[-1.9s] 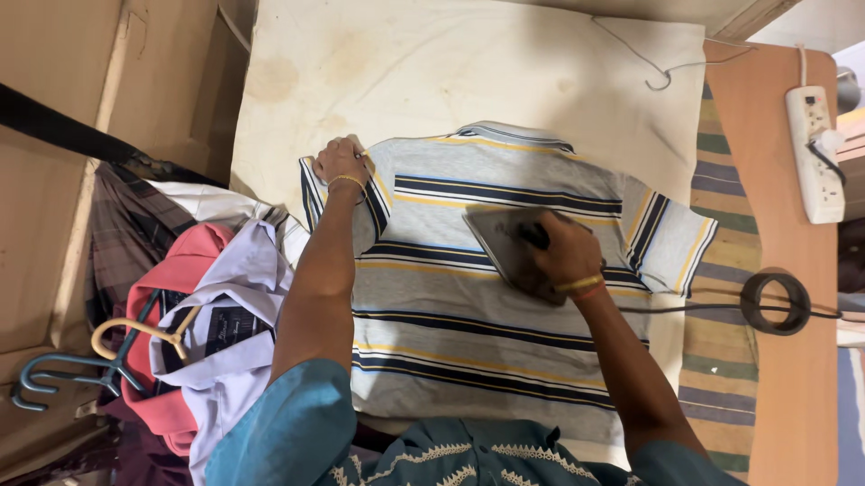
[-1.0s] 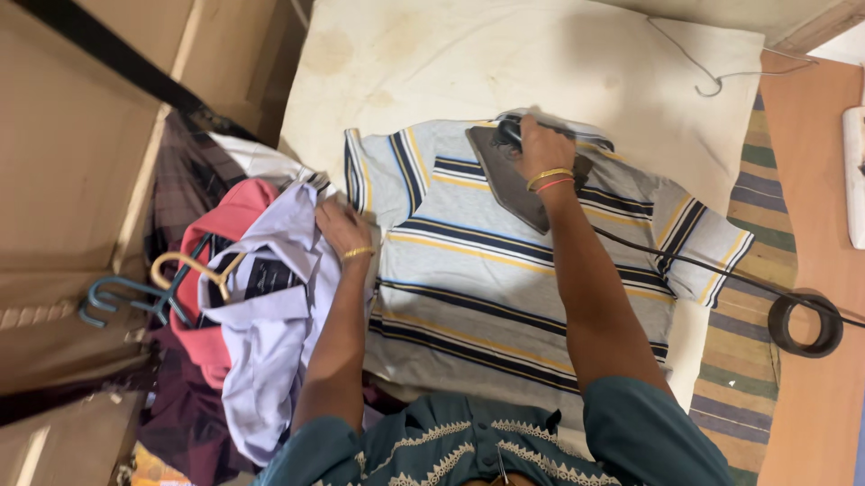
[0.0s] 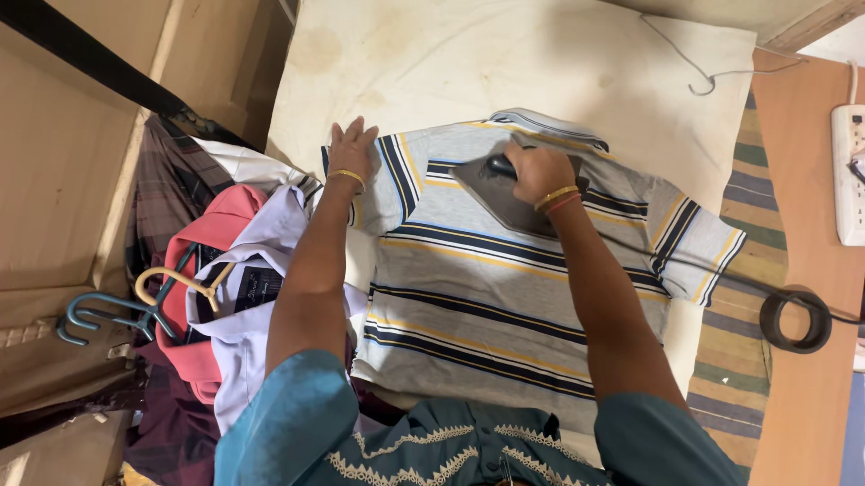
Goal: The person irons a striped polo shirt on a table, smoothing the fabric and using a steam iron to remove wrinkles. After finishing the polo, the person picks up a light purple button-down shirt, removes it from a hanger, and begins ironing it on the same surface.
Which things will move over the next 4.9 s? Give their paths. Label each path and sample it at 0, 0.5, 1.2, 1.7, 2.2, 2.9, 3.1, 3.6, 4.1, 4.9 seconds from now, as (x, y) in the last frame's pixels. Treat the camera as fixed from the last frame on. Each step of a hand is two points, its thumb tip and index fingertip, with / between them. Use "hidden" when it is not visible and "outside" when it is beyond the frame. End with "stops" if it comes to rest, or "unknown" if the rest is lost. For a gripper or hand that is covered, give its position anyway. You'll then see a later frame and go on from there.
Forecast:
dark metal iron with black handle: (520, 186) (518, 169) (477, 207) (435, 187) (394, 193) (373, 164) (384, 165) (418, 172) (394, 199) (449, 223)
grey polo shirt with navy and yellow stripes: (511, 263) (511, 263) (511, 263) (511, 263) (511, 263) (512, 247) (517, 241) (505, 258) stops
left hand: (365, 150)/(373, 128) (385, 260)/(389, 242) (365, 258)/(357, 230) (365, 256)/(364, 241) (367, 263)/(358, 235) (360, 259)/(350, 246) (360, 258)/(343, 242) (367, 258)/(351, 233) (349, 246)/(320, 236) (362, 249)/(331, 236)
right hand: (519, 177)/(511, 156) (522, 154)/(524, 136) (473, 204)/(466, 188) (424, 186)/(416, 162) (388, 183)/(377, 170) (361, 147)/(353, 130) (375, 145)/(367, 130) (401, 160)/(405, 140) (387, 194)/(374, 182) (441, 215)/(432, 194)

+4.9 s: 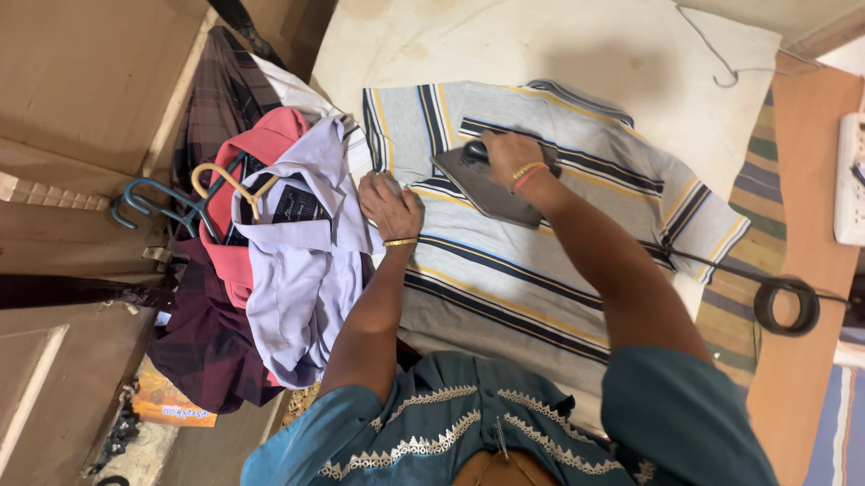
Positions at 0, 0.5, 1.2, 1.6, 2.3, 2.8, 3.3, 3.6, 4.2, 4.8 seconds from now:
dark metal iron with black handle: (496, 177) (566, 269) (568, 276) (557, 273) (540, 261) (596, 300) (632, 314) (591, 310) (451, 238) (476, 248)
left hand: (406, 189)/(379, 172) (405, 196)/(382, 180) (398, 224)/(388, 225) (397, 253)/(383, 243) (389, 254)/(377, 243) (424, 300)/(439, 280) (381, 272)/(380, 250) (383, 258)/(374, 254) (374, 257)/(374, 258) (382, 252)/(378, 254)
right hand: (490, 168)/(485, 146) (567, 264)/(567, 246) (567, 275)/(567, 258) (554, 260)/(557, 247) (536, 254)/(535, 237) (597, 290)/(608, 273) (627, 305)/(644, 296) (589, 302)/(594, 288) (441, 236)/(441, 216) (471, 246)/(468, 228)

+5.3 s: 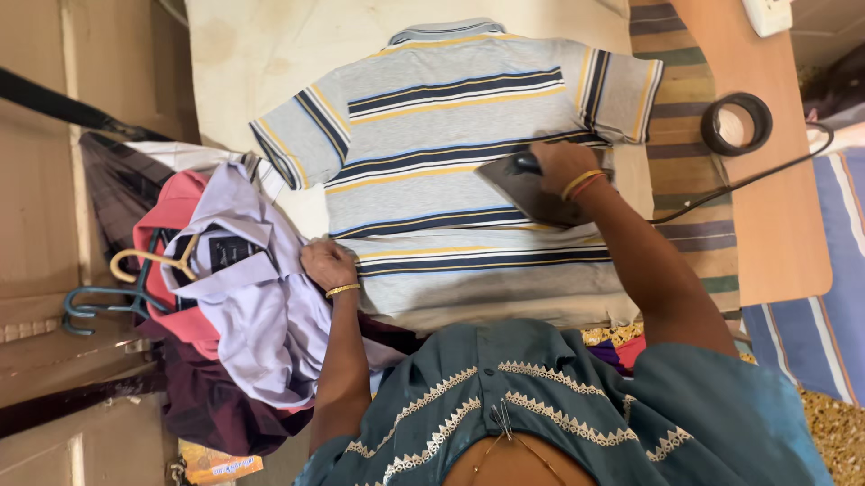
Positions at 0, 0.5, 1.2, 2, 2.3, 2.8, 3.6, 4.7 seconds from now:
dark metal iron with black handle: (545, 184) (621, 185) (665, 217) (653, 202) (630, 212) (681, 186) (723, 163) (699, 136)
left hand: (332, 243)/(330, 247) (466, 204)/(458, 176) (479, 201)/(467, 171) (485, 209)/(478, 174) (585, 236)/(581, 205) (593, 240)/(585, 210) (597, 240)/(591, 210) (643, 126)/(642, 105)
right hand: (542, 177)/(539, 158) (614, 169)/(635, 153) (672, 202)/(690, 189) (665, 186)/(684, 174) (645, 203)/(655, 188) (721, 164)/(729, 163) (774, 112)/(781, 121) (661, 93)/(678, 74)

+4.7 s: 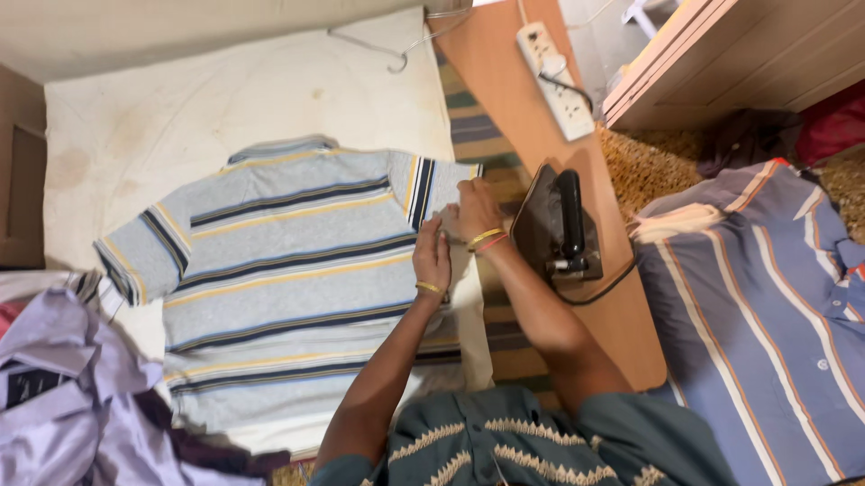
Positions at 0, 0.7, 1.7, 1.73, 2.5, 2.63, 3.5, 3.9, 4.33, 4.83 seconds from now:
grey polo shirt with navy and yellow stripes: (297, 277) (297, 277) (297, 277) (297, 277) (255, 295) (244, 313) (289, 349) (305, 352) (304, 358) (318, 373)
left hand: (441, 234)/(438, 215) (470, 79)/(460, 77) (458, 117)/(453, 103) (452, 123)/(448, 109) (290, 229)/(277, 236) (275, 264)/(261, 271) (288, 429)/(280, 414) (292, 452)/(291, 441) (241, 463)/(240, 454) (242, 414)/(231, 399)
right hand: (452, 203)/(461, 186) (465, 73)/(492, 33) (445, 69)/(450, 37) (435, 74)/(439, 49) (305, 255)/(304, 247) (292, 311)/(286, 301) (155, 336)/(139, 320) (163, 355)/(144, 364) (227, 321)/(218, 324) (287, 384)/(271, 382)

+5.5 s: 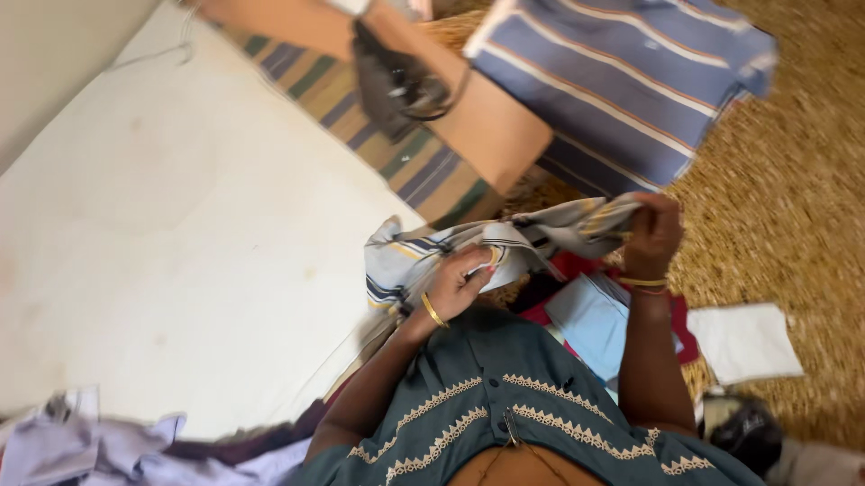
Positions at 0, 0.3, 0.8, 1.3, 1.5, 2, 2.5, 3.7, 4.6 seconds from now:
grey polo shirt with navy and yellow stripes: (493, 250) (642, 265) (738, 237) (773, 232) (725, 234) (703, 261) (742, 220) (710, 62) (623, 126)
left hand: (489, 269)/(492, 256) (562, 226)/(572, 211) (672, 134)/(678, 124) (718, 118)/(723, 106) (666, 111)/(666, 101) (558, 165)/(573, 154) (600, 84)/(606, 78) outside (579, 11)/outside
right hand: (643, 206)/(636, 201) (809, 279)/(813, 278) outside outside outside outside outside outside (762, 70)/(780, 71)

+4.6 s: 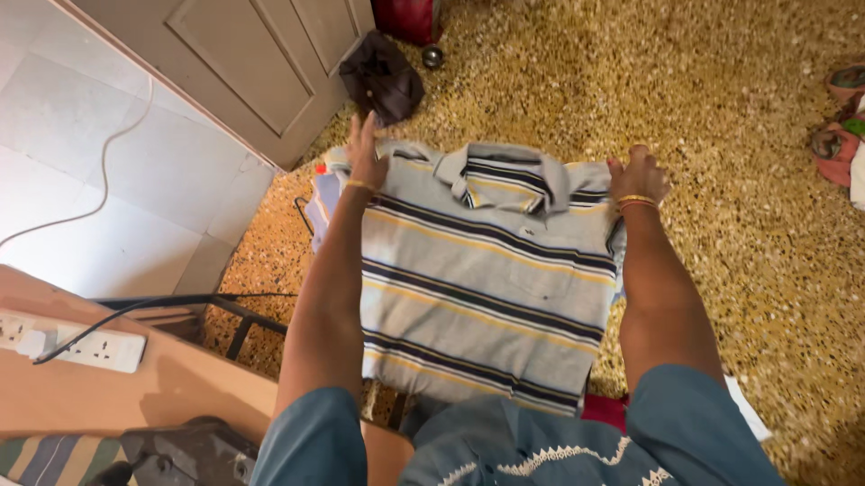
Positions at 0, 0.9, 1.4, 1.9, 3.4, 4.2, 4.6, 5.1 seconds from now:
grey polo shirt with navy and yellow stripes: (484, 277) (459, 264) (469, 269) (472, 275) (478, 277) (493, 252) (489, 242) (510, 235)
left hand: (385, 159)/(371, 116) (321, 323)/(323, 319) (334, 328)/(326, 318) (288, 326)/(283, 318) (376, 240)/(369, 211) (439, 356)/(443, 332) (432, 343)/(437, 318) (387, 299)/(386, 282)
right hand: (613, 159)/(634, 153) (625, 182)/(625, 195) (655, 243)/(681, 232) (611, 246)/(622, 241) (553, 294)/(570, 271) (606, 336)/(618, 334) (622, 352)/(625, 354) (606, 364)/(609, 360)

